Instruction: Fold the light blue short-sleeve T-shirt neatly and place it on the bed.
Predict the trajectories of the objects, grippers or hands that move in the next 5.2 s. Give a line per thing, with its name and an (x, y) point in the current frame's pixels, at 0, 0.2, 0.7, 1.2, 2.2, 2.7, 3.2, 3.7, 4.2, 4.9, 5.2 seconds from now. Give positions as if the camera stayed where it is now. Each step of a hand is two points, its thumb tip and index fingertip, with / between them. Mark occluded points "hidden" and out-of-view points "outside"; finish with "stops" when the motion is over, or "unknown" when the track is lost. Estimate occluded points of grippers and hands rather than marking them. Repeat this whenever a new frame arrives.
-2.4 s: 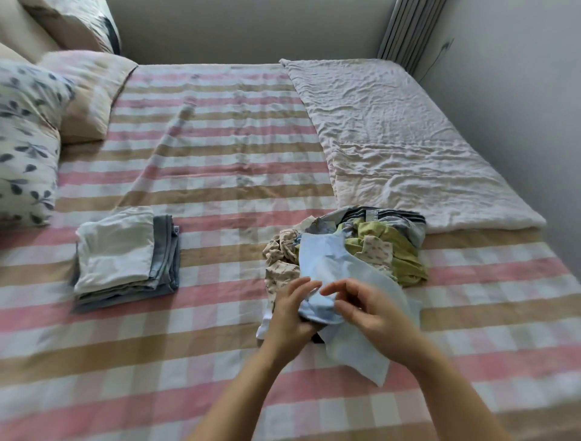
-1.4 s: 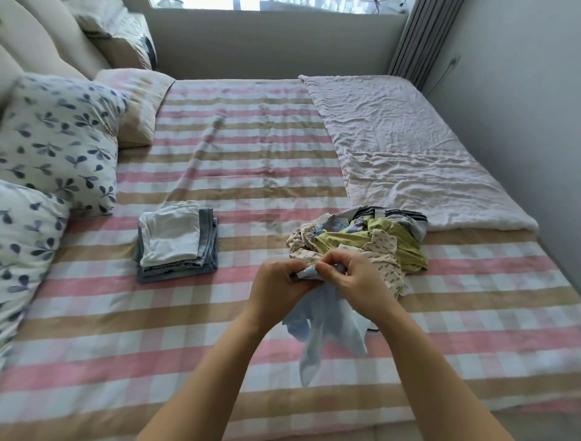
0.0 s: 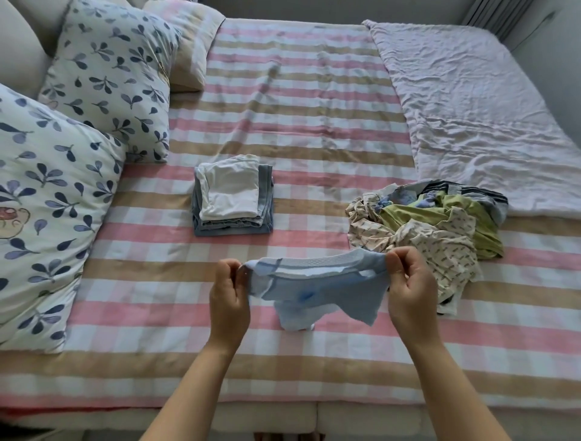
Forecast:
light blue short-sleeve T-shirt: (316, 291) (317, 313) (287, 351) (276, 302) (288, 304) (301, 304) (272, 304) (272, 310) (267, 309) (278, 310) (280, 308)
left hand: (242, 266)/(243, 275) (232, 271)/(230, 278) (229, 283)/(225, 288) (242, 231)/(234, 233) (313, 250)/(315, 249) (324, 239)/(321, 234) (216, 266)/(216, 258) (214, 263)/(210, 259) (208, 265)/(202, 258) (215, 342)/(215, 333) (217, 363)/(216, 355)
right hand: (388, 251)/(383, 264) (403, 269)/(396, 277) (350, 278)/(352, 284) (309, 226)/(312, 229) (340, 275)/(336, 274) (356, 252)/(367, 247) (264, 264)/(260, 264) (241, 246)/(242, 241) (243, 240)/(244, 239) (311, 332)/(313, 327) (324, 377)/(337, 367)

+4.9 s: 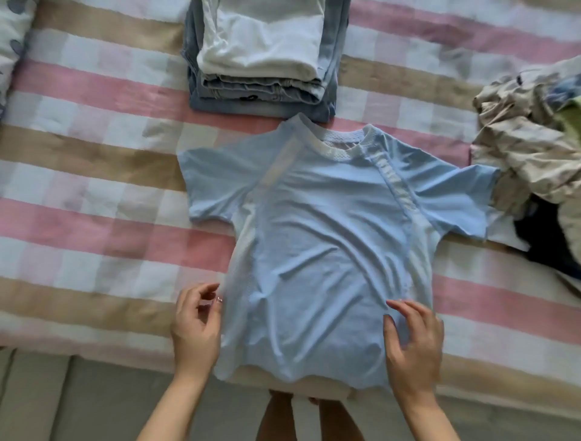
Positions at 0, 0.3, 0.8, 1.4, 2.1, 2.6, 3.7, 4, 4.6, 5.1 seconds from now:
light blue short-sleeve T-shirt: (327, 259) (327, 254) (326, 253) (338, 255) (340, 256) (335, 255) (345, 257) (311, 261) (311, 254) (303, 246)
left hand: (217, 296)/(219, 283) (221, 325)/(219, 312) (227, 323)/(224, 320) (210, 324)/(216, 329) (252, 343)/(245, 337) (206, 347)/(206, 344) (193, 203)/(179, 199) (199, 157)/(193, 165) (178, 151)/(179, 165) (194, 159)/(178, 145)
right hand: (389, 312)/(387, 300) (389, 372)/(408, 356) (381, 387)/(398, 362) (447, 394)/(439, 384) (426, 368)/(436, 366) (441, 365)/(436, 367) (300, 206)/(294, 203) (273, 140)/(261, 121) (274, 132)/(283, 123) (258, 158)/(252, 147)

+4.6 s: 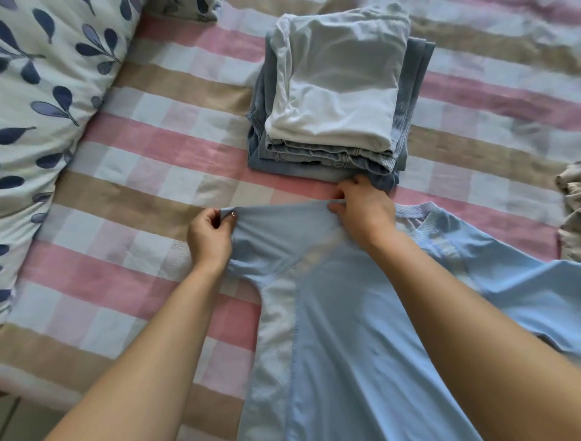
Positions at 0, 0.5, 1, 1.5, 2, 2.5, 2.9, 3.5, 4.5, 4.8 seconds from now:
light blue short-sleeve T-shirt: (372, 350) (365, 341) (374, 341) (424, 355) (427, 352) (453, 367) (456, 372) (394, 380) (373, 333) (384, 356)
left hand: (232, 212)/(231, 225) (248, 224)/(234, 207) (334, 256)/(339, 231) (452, 260)/(441, 233) (538, 249)/(530, 246) (561, 248)/(551, 242) (537, 280)/(529, 274) (439, 311)/(448, 280) outside outside
right hand: (332, 200)/(341, 190) (317, 229)/(310, 215) (363, 242)/(367, 217) (513, 281)/(521, 259) (555, 310)/(565, 318) (575, 323)/outside (511, 306)/(501, 300) (472, 371)/(471, 335) outside outside

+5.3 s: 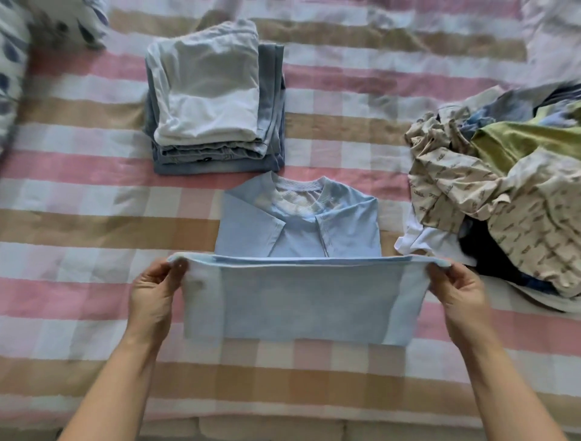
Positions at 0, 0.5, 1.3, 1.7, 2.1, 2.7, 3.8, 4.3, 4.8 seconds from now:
light blue short-sleeve T-shirt: (300, 273) (297, 245) (302, 304) (304, 306) (311, 308) (309, 307) (240, 301) (238, 297) (127, 51)
left hand: (184, 262)/(190, 261) (202, 195)/(206, 203) (208, 345)/(204, 345) (254, 319)/(250, 304) (398, 277)/(384, 262) (377, 261)/(377, 255) (205, 294)/(192, 289) (212, 297)/(213, 293) (131, 86)/(140, 87)
right hand: (426, 263)/(419, 258) (392, 194)/(392, 196) (392, 359)/(402, 356) (408, 353)/(413, 342) (394, 361)/(401, 358) (374, 365)/(391, 361) (282, 308)/(296, 290) (284, 297)/(278, 303) (242, 68)/(227, 63)

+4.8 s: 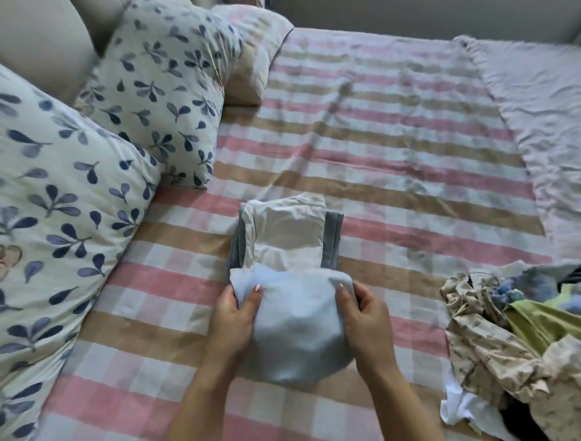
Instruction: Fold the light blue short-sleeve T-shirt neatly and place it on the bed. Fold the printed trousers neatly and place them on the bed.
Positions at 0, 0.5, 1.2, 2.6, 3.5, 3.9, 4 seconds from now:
light blue short-sleeve T-shirt: (292, 318) (283, 229) (295, 239) stops
beige printed trousers: (527, 368) (527, 368) (527, 368) (531, 367) outside outside outside
left hand: (258, 284)/(260, 278) (261, 212)/(259, 209) (277, 303)/(278, 305) outside unknown
right hand: (336, 284)/(329, 286) (316, 216)/(310, 219) (347, 310)/(343, 319) outside unknown

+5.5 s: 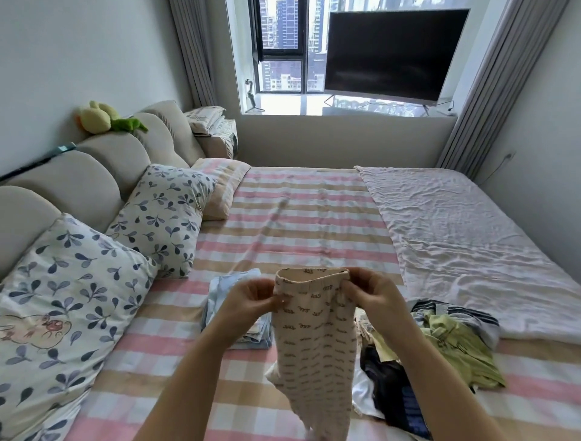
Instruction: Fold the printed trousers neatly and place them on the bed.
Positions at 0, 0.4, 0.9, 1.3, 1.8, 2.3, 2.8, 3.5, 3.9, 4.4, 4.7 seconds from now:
beige printed trousers: (314, 350) (313, 263) (306, 223) (299, 319) (299, 353) (299, 377) (298, 395) (301, 380) (301, 381) (300, 386) (299, 396)
left hand: (285, 299)/(289, 292) (299, 194)/(298, 198) (289, 211)/(290, 210) (282, 343)/(283, 345) (272, 423)/(280, 418) outside outside (297, 349)/(300, 343) (295, 319)/(293, 319) (290, 330)/(291, 328) (287, 419)/(291, 415)
right hand: (341, 282)/(330, 277) (339, 190)/(332, 187) (328, 209)/(326, 200) (314, 344)/(312, 338) (313, 432)/(306, 423) outside outside (313, 349)/(310, 344) (318, 320)/(322, 315) (318, 340)/(320, 330) (311, 438)/(306, 430)

